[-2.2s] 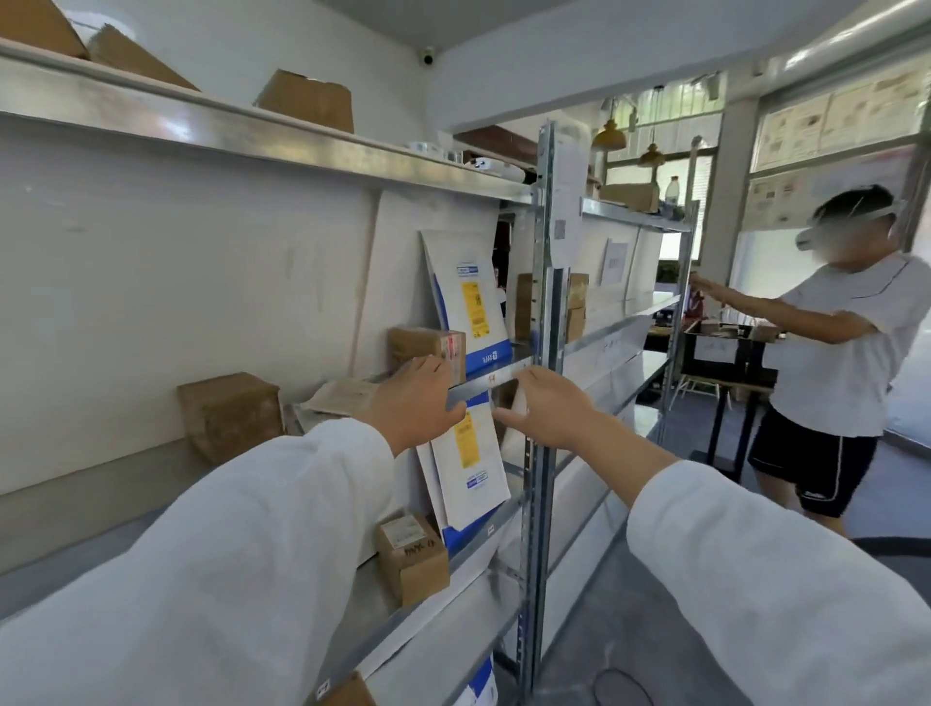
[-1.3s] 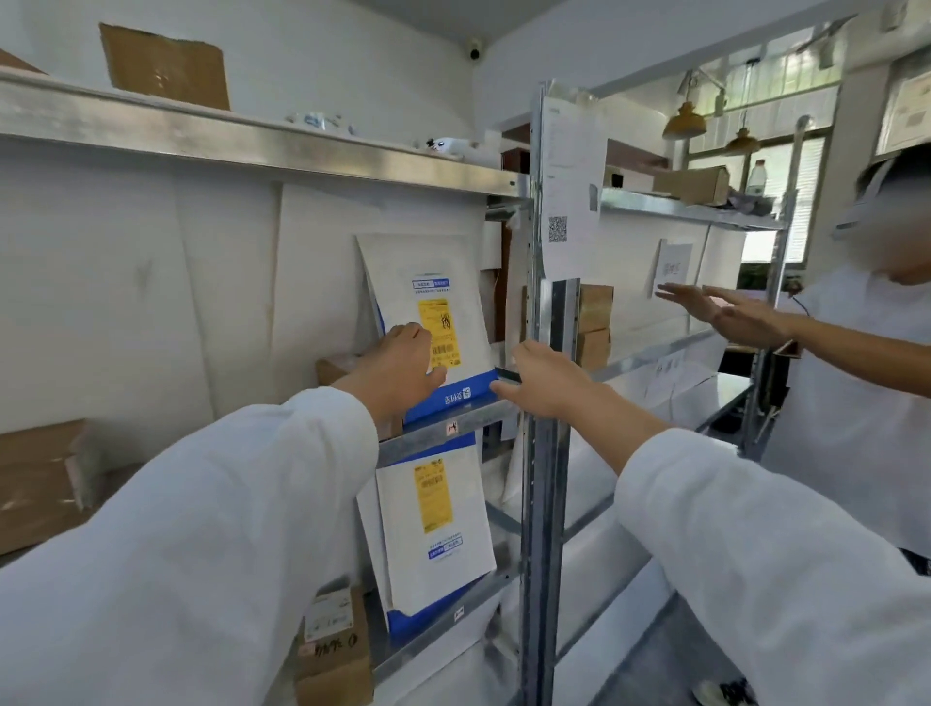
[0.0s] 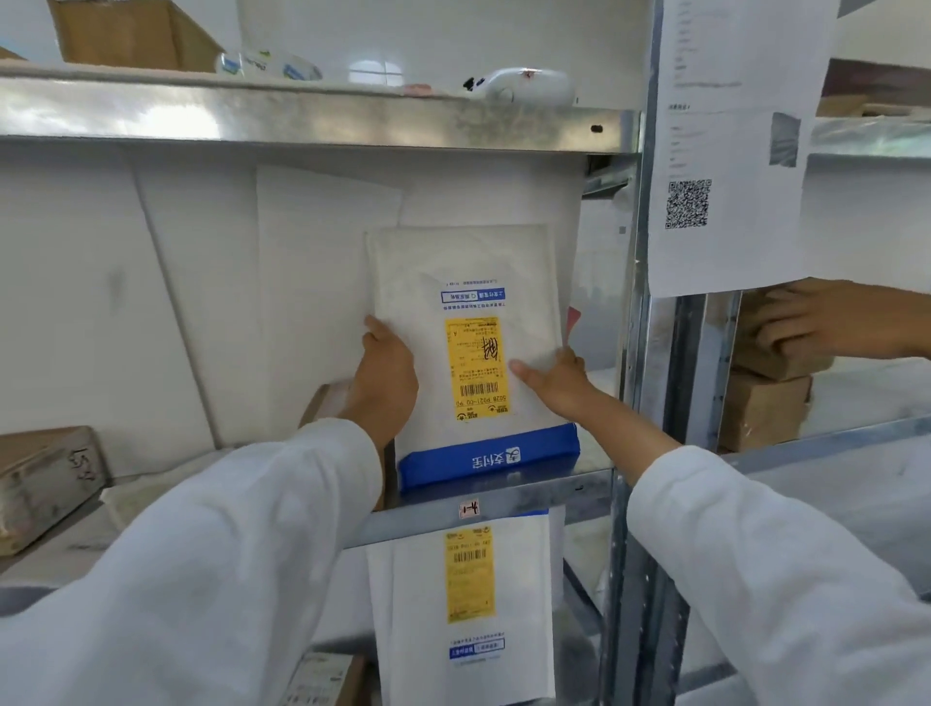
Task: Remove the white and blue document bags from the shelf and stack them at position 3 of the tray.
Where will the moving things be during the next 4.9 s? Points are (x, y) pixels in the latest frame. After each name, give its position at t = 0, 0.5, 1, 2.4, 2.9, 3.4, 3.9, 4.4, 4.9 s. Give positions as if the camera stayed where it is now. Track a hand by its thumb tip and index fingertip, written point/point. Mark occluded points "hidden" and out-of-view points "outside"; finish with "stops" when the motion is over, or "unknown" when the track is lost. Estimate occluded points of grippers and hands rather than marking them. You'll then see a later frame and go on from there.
white document bag with yellow label and blue stripe: (473, 354) (501, 320) (511, 340) hidden hidden hidden hidden hidden hidden
left hand: (415, 367)/(390, 336) (427, 321)/(404, 295) (416, 329)/(414, 291) unknown
right hand: (510, 362)/(554, 345) (550, 334)/(590, 319) (561, 343)/(606, 318) unknown

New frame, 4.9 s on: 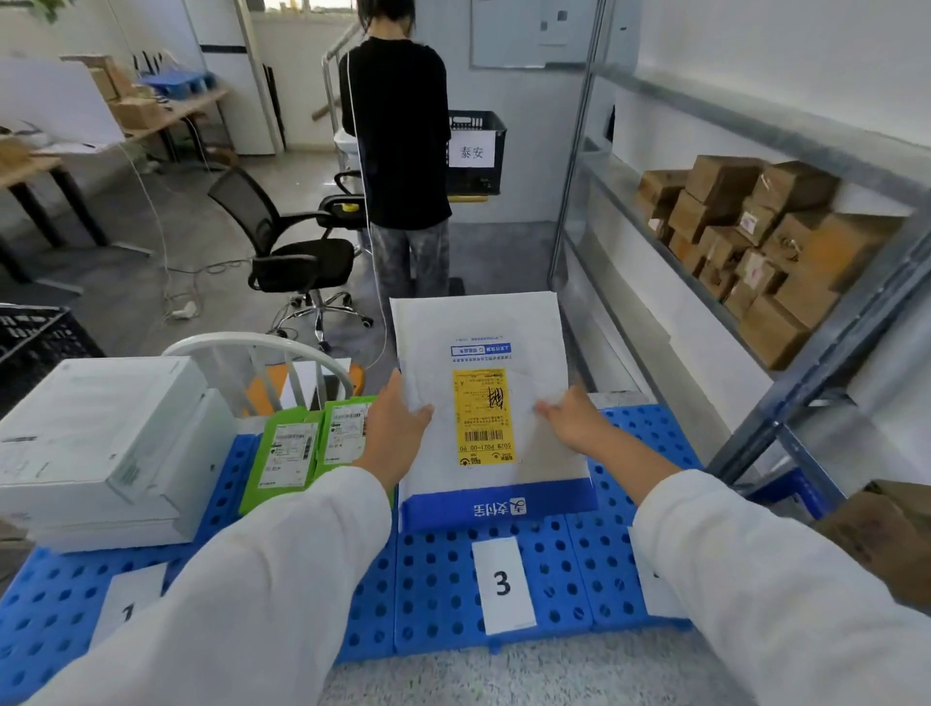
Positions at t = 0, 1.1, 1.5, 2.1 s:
white document bag with yellow label and blue stripe: (486, 409) (480, 429) (493, 423) (467, 423)
left hand: (431, 406)/(418, 378) (436, 433)/(412, 408) (485, 419)/(473, 399) (652, 483)/(658, 438)
right hand: (534, 402)/(552, 401) (509, 435)/(525, 434) (533, 430)/(548, 413) (661, 500)/(704, 481)

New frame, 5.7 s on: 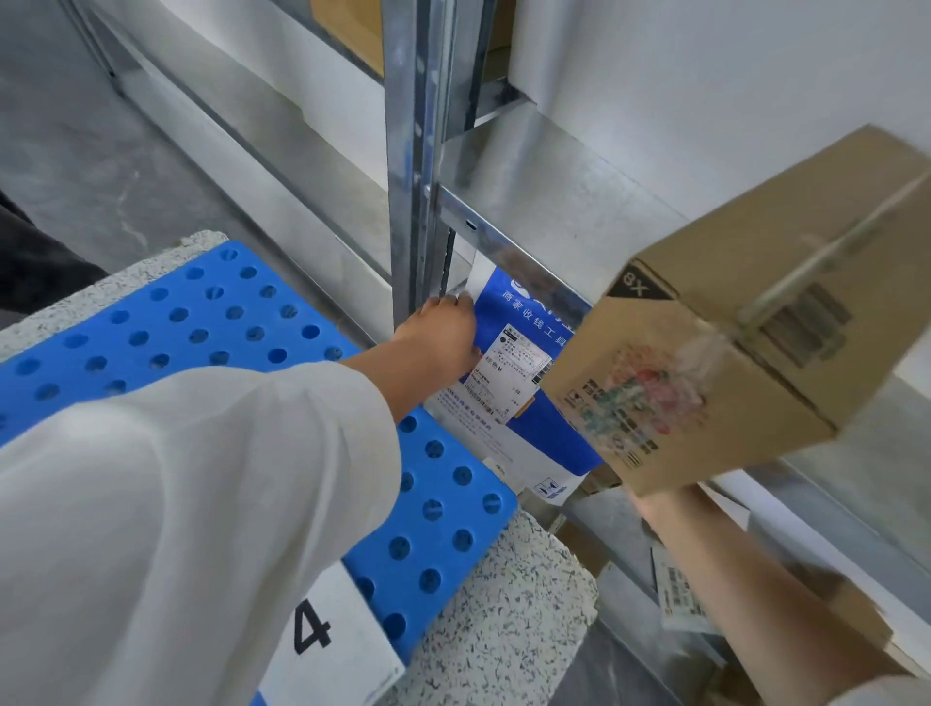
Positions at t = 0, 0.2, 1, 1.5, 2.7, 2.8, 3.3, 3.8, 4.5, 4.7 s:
blue and white document bag with white label: (519, 384) (545, 431) outside outside hidden hidden hidden outside outside outside
left hand: (476, 343)/(463, 307) (500, 365)/(491, 347) (700, 602)/(692, 561) outside/(673, 697) unknown

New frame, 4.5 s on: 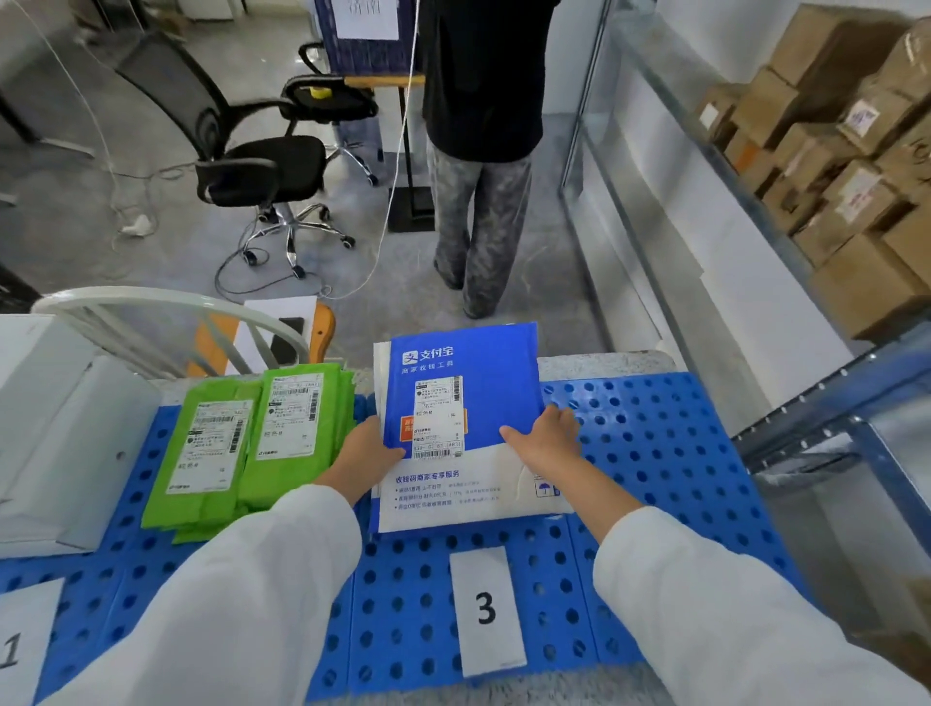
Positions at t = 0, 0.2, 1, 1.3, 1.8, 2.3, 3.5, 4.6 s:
blue and white document bag with white label: (463, 428) (468, 432) (417, 511) stops
left hand: (405, 448)/(395, 431) (415, 416)/(409, 384) outside unknown
right hand: (504, 424)/(547, 409) (517, 430)/(551, 386) outside unknown

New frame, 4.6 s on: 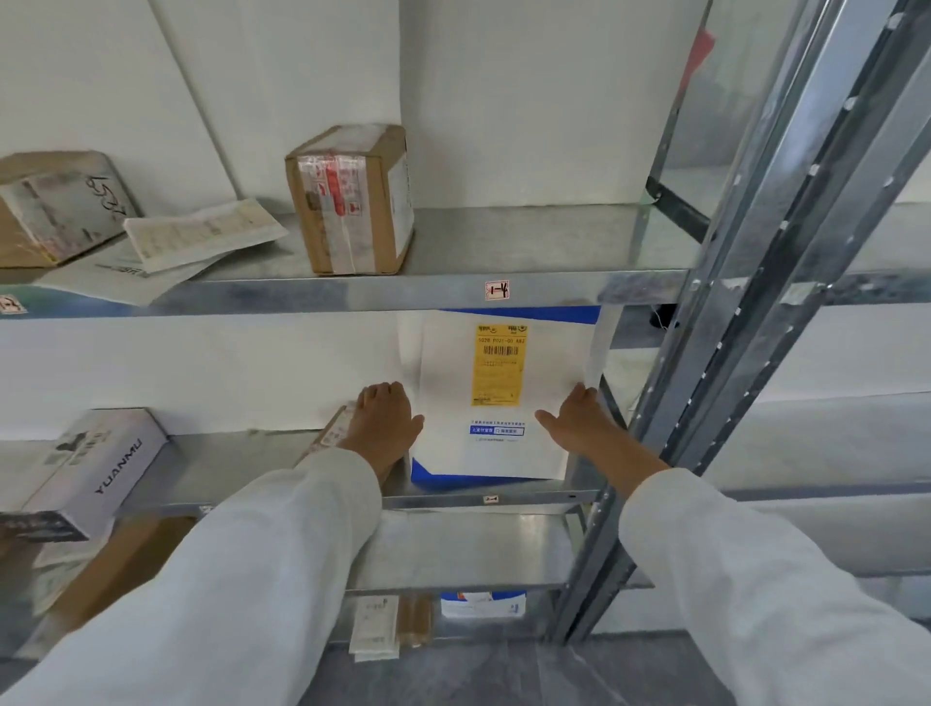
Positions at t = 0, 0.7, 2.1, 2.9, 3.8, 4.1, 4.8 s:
white document bag with yellow label and blue stripe: (498, 393) (493, 393) outside hidden hidden hidden outside
left hand: (417, 412)/(397, 405) (437, 399)/(429, 401) unknown
right hand: (536, 408)/(581, 382) (534, 395)/(560, 376) outside unknown

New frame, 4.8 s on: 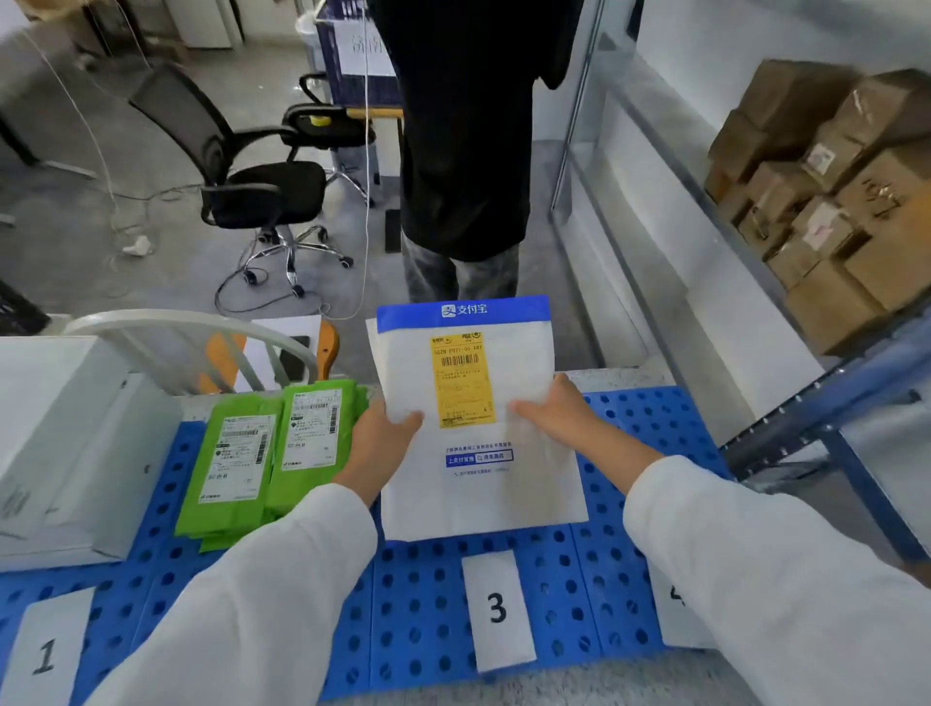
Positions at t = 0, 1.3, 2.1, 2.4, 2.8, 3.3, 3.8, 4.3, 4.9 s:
white document bag with yellow label and blue stripe: (473, 415) (445, 483) (445, 483) hidden hidden hidden hidden hidden hidden
left hand: (419, 408)/(408, 402) (499, 357)/(489, 302) unknown
right hand: (505, 405)/(526, 389) (625, 402)/(656, 341) unknown

